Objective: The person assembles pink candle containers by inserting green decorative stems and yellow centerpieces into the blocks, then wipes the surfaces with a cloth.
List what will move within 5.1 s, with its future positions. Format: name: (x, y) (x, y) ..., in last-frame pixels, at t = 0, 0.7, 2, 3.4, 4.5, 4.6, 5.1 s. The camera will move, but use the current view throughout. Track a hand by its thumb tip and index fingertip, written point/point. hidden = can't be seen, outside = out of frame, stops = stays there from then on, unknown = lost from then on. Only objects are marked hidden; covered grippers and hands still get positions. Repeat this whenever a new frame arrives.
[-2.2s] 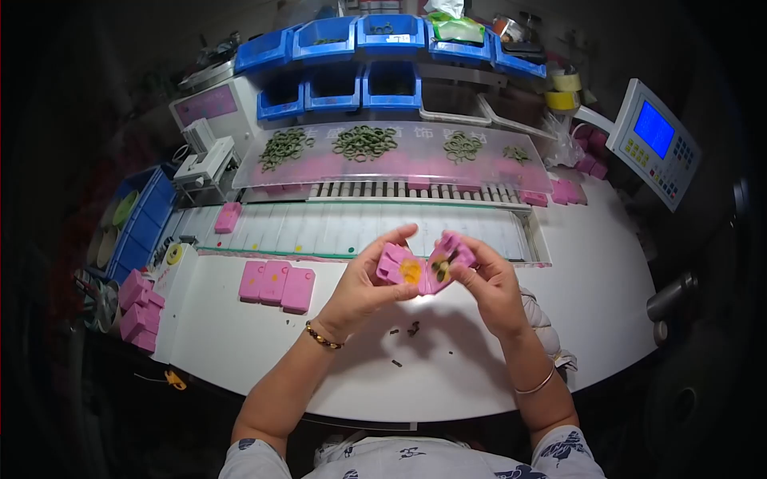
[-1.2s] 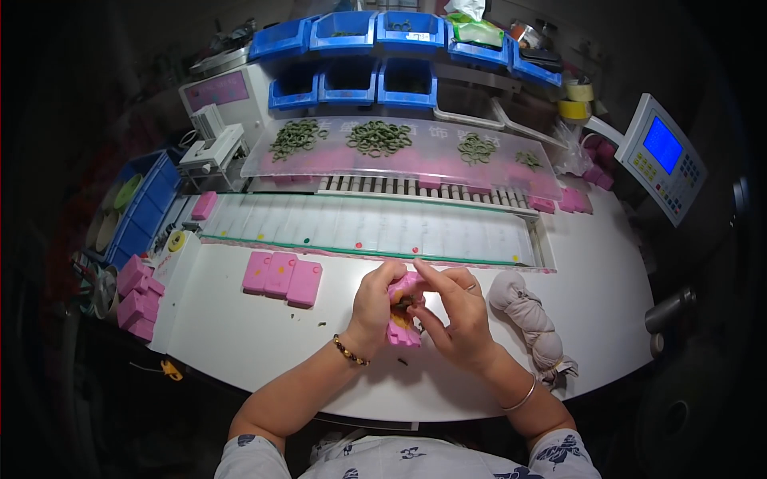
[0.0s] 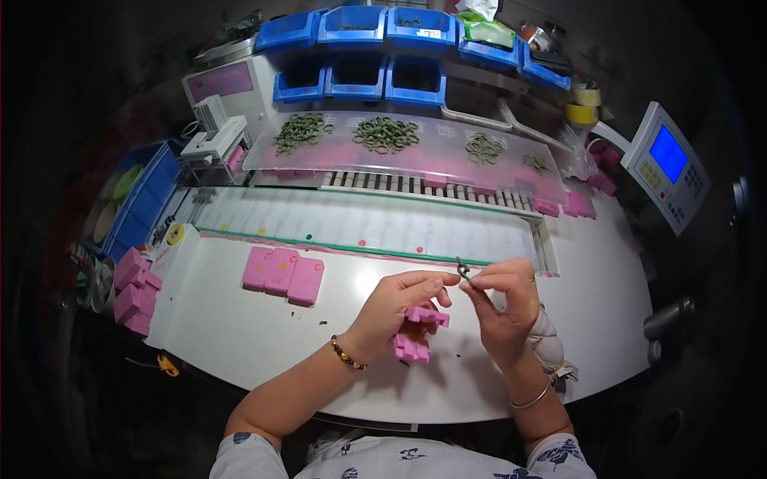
pink rubber mold block: (417, 333) (406, 320) (419, 337) (483, 365) (479, 336) (471, 336) (384, 253)
twisted grey cloth bundle: (546, 341) (546, 341) hidden (486, 329) (547, 331) stops
green wax ring stem: (464, 272) (433, 265) (451, 288) hidden hidden hidden hidden
left hand: (433, 271)/(450, 286) (421, 272)/(430, 282) (441, 300)/(440, 305) (419, 272)/(442, 270) (439, 309)/(428, 296) (430, 311)/(427, 292) (390, 266)/(374, 246)
right hand: (466, 282)/(479, 278) (454, 293)/(456, 274) (450, 282)/(453, 281) (499, 354)/(479, 319) (440, 323)/(447, 298) (440, 321)/(448, 299) (448, 335)/(470, 260)

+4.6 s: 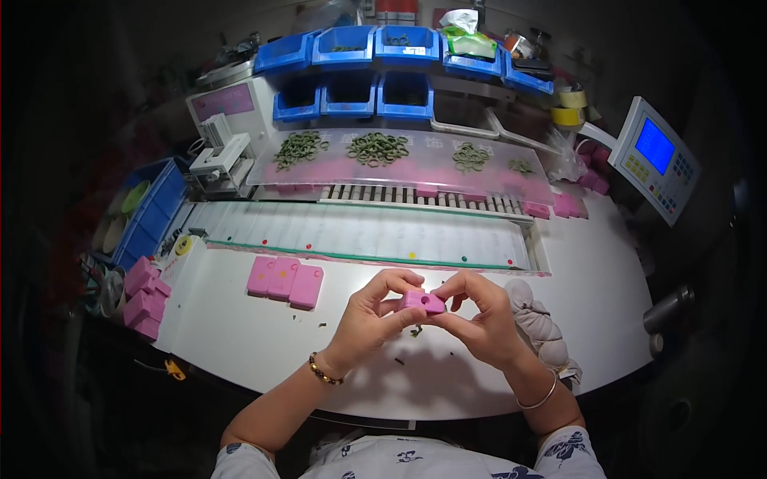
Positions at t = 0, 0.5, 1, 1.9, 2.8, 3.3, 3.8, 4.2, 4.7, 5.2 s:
pink rubber mold block: (422, 303) (367, 252) (313, 216) (255, 210) stops
pink rubber mold block: (306, 286) (306, 286) (306, 286) (315, 283) (424, 290) (403, 275) (401, 316) (381, 288) (405, 327) (401, 329)
green wax ring stem: hidden hidden hidden hidden (424, 296) (413, 301) (401, 307) (422, 285) stops
left hand: (419, 310)/(416, 293) (384, 272)/(369, 254) (326, 226)/(307, 213) (332, 304)/(317, 281) (433, 323)/(446, 254) (401, 258)/(400, 253) (394, 276)/(406, 294) (362, 243)/(386, 263) (424, 290)/(428, 290) (422, 295)/(419, 302)
right hand: (429, 319)/(435, 298) (440, 335)/(459, 263) (409, 357)/(421, 287) (379, 333)/(363, 312) (429, 312)/(429, 275) (415, 317)/(419, 301) (413, 311)/(413, 296) (434, 295)/(445, 289) (432, 297)/(439, 297) (442, 288)/(445, 277)

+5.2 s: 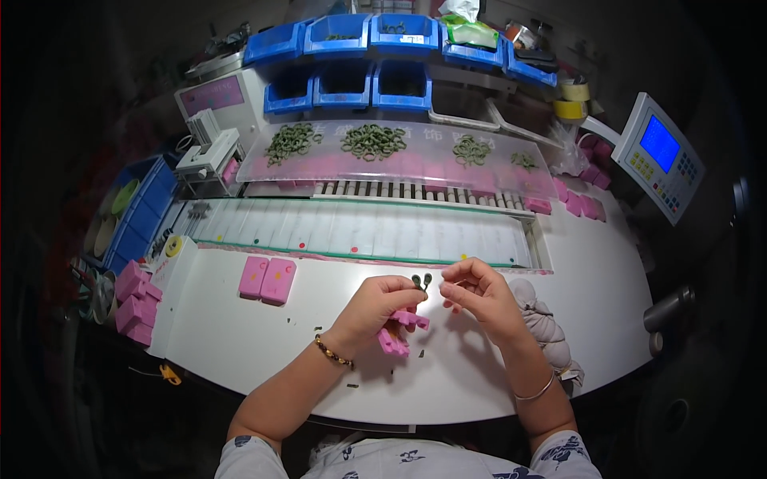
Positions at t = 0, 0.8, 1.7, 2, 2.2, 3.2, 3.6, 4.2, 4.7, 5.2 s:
pink rubber mold block: (400, 332) (386, 309) (438, 337) (401, 312) (373, 296) (326, 226) (282, 211) stops
pink rubber mold block: (278, 280) (278, 280) (278, 280) (278, 280) (278, 280) (278, 280) (278, 280) (383, 296) (431, 283) (415, 273)
twisted grey cloth bundle: (543, 328) (543, 328) (470, 317) (476, 325) (518, 321) (539, 319) stops
green wax ring stem: hidden hidden hidden hidden hidden hidden hidden hidden (425, 286) (401, 251)
left hand: (422, 296)/(419, 303) (396, 260)/(413, 274) (407, 262)/(429, 257) (381, 255)/(394, 252) (371, 241)/(392, 257) (340, 238)/(318, 224) (305, 234)/(278, 225) (396, 322)/(391, 263) (436, 316)/(439, 253) (409, 261)/(402, 238)
right hand: (444, 289)/(446, 277) (510, 278)/(511, 220) (468, 333)/(449, 297) (480, 332)/(458, 298) (514, 315)/(504, 283) (430, 292)/(440, 246) (426, 299)/(431, 259) (404, 324)/(412, 276) (435, 300)/(429, 263) (425, 297)/(436, 257)

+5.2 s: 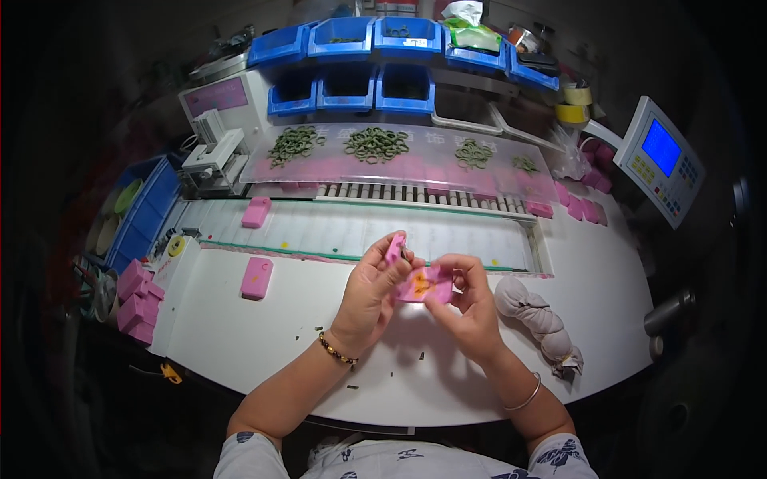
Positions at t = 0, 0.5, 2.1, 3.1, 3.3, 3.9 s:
pink rubber mold block: (417, 275) (403, 325) (402, 332) (403, 331) (409, 326) (403, 338)
green wax ring stem: (404, 253) (401, 310) (422, 281) (426, 289) stops
left hand: (411, 263)/(405, 241) (407, 267)/(400, 289) (422, 292)/(427, 295) (422, 302)/(423, 305) (422, 296)/(422, 297) (427, 304)/(430, 311)
right hand: (427, 299)/(438, 259) (414, 308)/(426, 289) (439, 304)/(434, 300) (429, 310)/(437, 303) (435, 307)/(437, 304) (447, 286)/(432, 281)

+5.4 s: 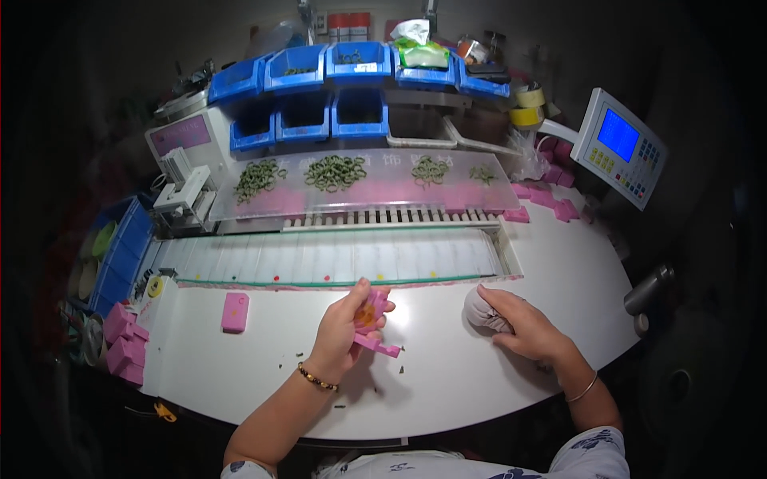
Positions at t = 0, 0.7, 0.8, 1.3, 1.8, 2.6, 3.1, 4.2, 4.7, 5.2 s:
pink rubber mold block: (373, 325) (422, 351) (428, 366) (370, 321) (406, 348) (295, 244) (215, 250) stops
pink rubber mold block: (235, 311) (235, 311) (235, 311) (235, 311) (235, 311) (235, 311) (276, 314) (406, 308) (377, 336) (362, 314)
twisted grey cloth bundle: (503, 321) (475, 325) (442, 358) (494, 332) (512, 336) stops
green wax ring stem: hidden hidden hidden hidden hidden hidden hidden (416, 298) (375, 329) (386, 328)
left hand: (359, 279)/(384, 290) (377, 288)/(401, 284) (396, 293)/(408, 281) (363, 275)/(376, 283) (397, 341)/(388, 320) (310, 248)/(288, 241) (293, 313)/(277, 286) (417, 333)/(398, 299) (369, 284)/(385, 305) (333, 273)/(358, 291)
right hand: (490, 344)/(478, 300) (475, 333)/(457, 301) (430, 366)/(402, 347) (491, 328)/(476, 303) (411, 337)/(410, 317) (411, 308)/(407, 279) (389, 328)/(385, 300) (418, 300)/(407, 279) (384, 346)/(383, 297) (398, 332)/(403, 327)

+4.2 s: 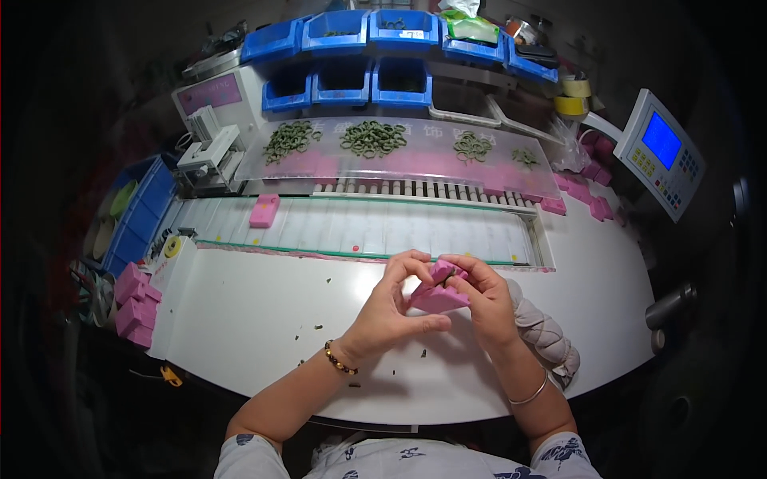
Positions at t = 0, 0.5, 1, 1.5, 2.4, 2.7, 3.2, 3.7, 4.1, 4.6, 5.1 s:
pink rubber mold block: (440, 289) (406, 316) (390, 291) (411, 335) (404, 342) (397, 345) (402, 317) (455, 300) (405, 301) (395, 309) (412, 328)
twisted grey cloth bundle: (543, 333) (543, 333) (543, 333) (543, 333) (543, 333) (543, 333) (543, 333) (543, 333) (543, 333) (510, 351) (500, 316)
green wax ring stem: (448, 279) (401, 307) (414, 308) (433, 282) (429, 291) (446, 294) hidden hidden hidden hidden hidden
left hand: (447, 317)/(430, 278) (400, 259)/(414, 283) (363, 244)/(387, 265) (426, 292)/(435, 301) (426, 303)/(426, 310) (431, 308)/(432, 311) (411, 270)/(424, 282) (411, 272)/(452, 291) (374, 245)/(416, 271) (371, 251)/(411, 268) (392, 270)/(432, 287)
right hand: (449, 281)/(440, 258) (409, 327)/(415, 274) (426, 314)/(433, 309) (438, 302)/(450, 306) (443, 294)/(434, 284) (450, 283)/(452, 288) (495, 246)/(482, 243) (446, 327)/(436, 308) (452, 357)/(438, 337) (492, 376)/(500, 316) (499, 330)/(483, 300)

